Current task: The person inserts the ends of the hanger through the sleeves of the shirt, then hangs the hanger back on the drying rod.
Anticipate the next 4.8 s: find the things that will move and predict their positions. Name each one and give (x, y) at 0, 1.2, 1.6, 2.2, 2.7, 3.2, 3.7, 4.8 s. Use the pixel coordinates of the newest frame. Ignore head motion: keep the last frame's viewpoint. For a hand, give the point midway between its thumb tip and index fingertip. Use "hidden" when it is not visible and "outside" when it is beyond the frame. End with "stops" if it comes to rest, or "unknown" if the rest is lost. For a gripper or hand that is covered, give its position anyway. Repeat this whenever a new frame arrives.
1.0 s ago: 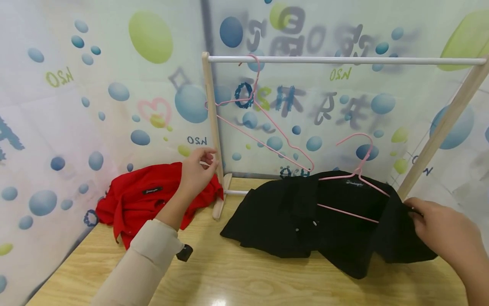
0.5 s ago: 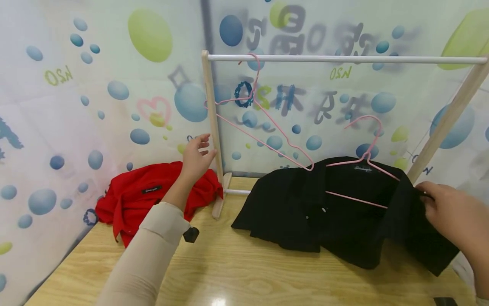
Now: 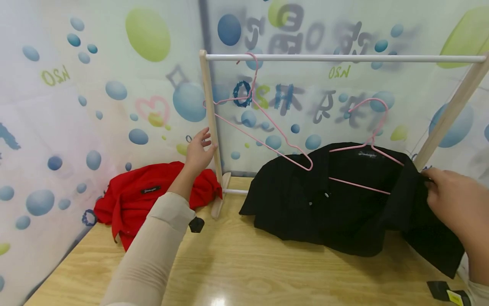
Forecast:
black shirt: (351, 197) hidden (375, 153) (369, 167) stops
pink wire hanger: (371, 144) hidden (406, 81) (393, 101) stops
left hand: (209, 135) (212, 137) (212, 137) (212, 137) (212, 138) (210, 140) (208, 147) (201, 172)

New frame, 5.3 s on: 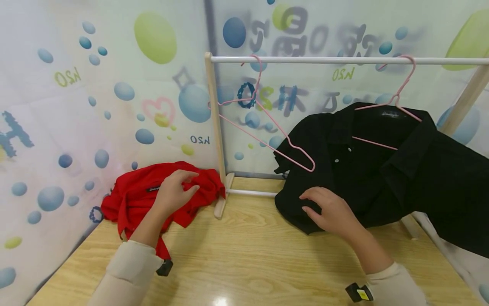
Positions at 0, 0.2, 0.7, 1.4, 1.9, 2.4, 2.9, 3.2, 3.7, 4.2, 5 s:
red shirt: (149, 197) (149, 197) (149, 197) (149, 197) (149, 197) (149, 197) (149, 197) (149, 197) (161, 203) (162, 204) (167, 214)
left hand: (193, 182) (188, 186) (173, 193) (155, 201) (144, 211) (145, 224) (147, 226) (146, 230) (145, 232) (145, 234) (149, 246)
right hand: (299, 205) (291, 208) (275, 212) (252, 216) (230, 218) (210, 213) (200, 207) (198, 204) (195, 205) (183, 229) (190, 252)

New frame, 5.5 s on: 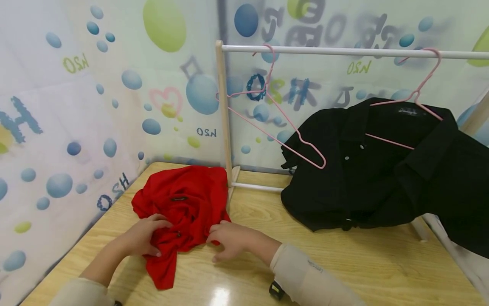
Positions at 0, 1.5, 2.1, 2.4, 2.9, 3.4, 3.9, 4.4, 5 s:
red shirt: (183, 211) (186, 210) (193, 210) (201, 209) (215, 205) (232, 202) (255, 199) (282, 201) (258, 201)
left hand: (163, 242) (164, 227) (171, 214) (175, 206) (190, 198) (212, 195) (235, 193) (258, 194) (218, 180)
right hand: (207, 252) (204, 211) (217, 207) (228, 199) (252, 196) (278, 195) (308, 196) (345, 189) (298, 197)

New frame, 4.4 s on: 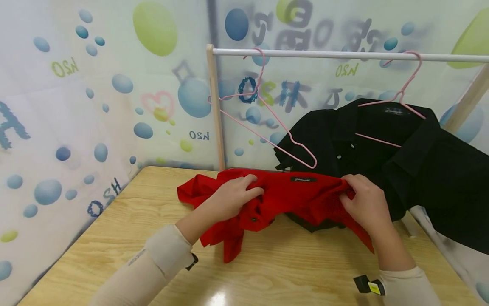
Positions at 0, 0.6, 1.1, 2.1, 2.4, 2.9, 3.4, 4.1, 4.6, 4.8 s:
red shirt: (275, 201) (251, 202) (243, 207) (252, 215) (265, 213) (264, 211) stops
left hand: (252, 195) (212, 182) (202, 192) (227, 206) (243, 204) (236, 195) (225, 200) (223, 190) (220, 178) (217, 170)
right hand: (336, 188) (291, 197) (270, 192) (273, 207) (285, 201) (288, 201) (287, 205) (289, 196) (289, 204) (288, 204)

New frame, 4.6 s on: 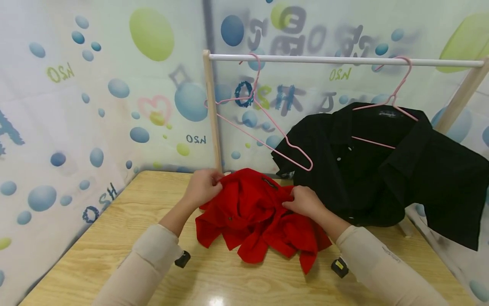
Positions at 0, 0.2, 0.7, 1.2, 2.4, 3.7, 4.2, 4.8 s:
red shirt: (259, 215) (258, 214) (263, 209) (268, 215) (268, 216) (268, 206) (269, 211) (268, 215)
left hand: (217, 181) (214, 173) (204, 172) (215, 193) (214, 191) (210, 174) (214, 181) (212, 182)
right hand: (286, 206) (285, 206) (294, 182) (303, 183) (307, 208) (319, 174) (314, 184) (312, 168)

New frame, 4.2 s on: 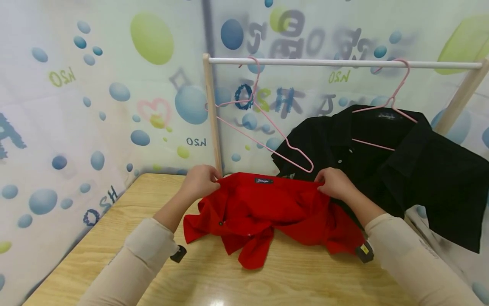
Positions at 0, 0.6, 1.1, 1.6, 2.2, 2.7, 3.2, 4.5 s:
pink wire hanger: (254, 103) (254, 103) (254, 103) (254, 103) (252, 103) (268, 89) (292, 100) (300, 170)
right hand: (314, 186) (312, 170) (293, 142) (276, 132) (280, 137) (289, 131) (312, 144) (342, 194)

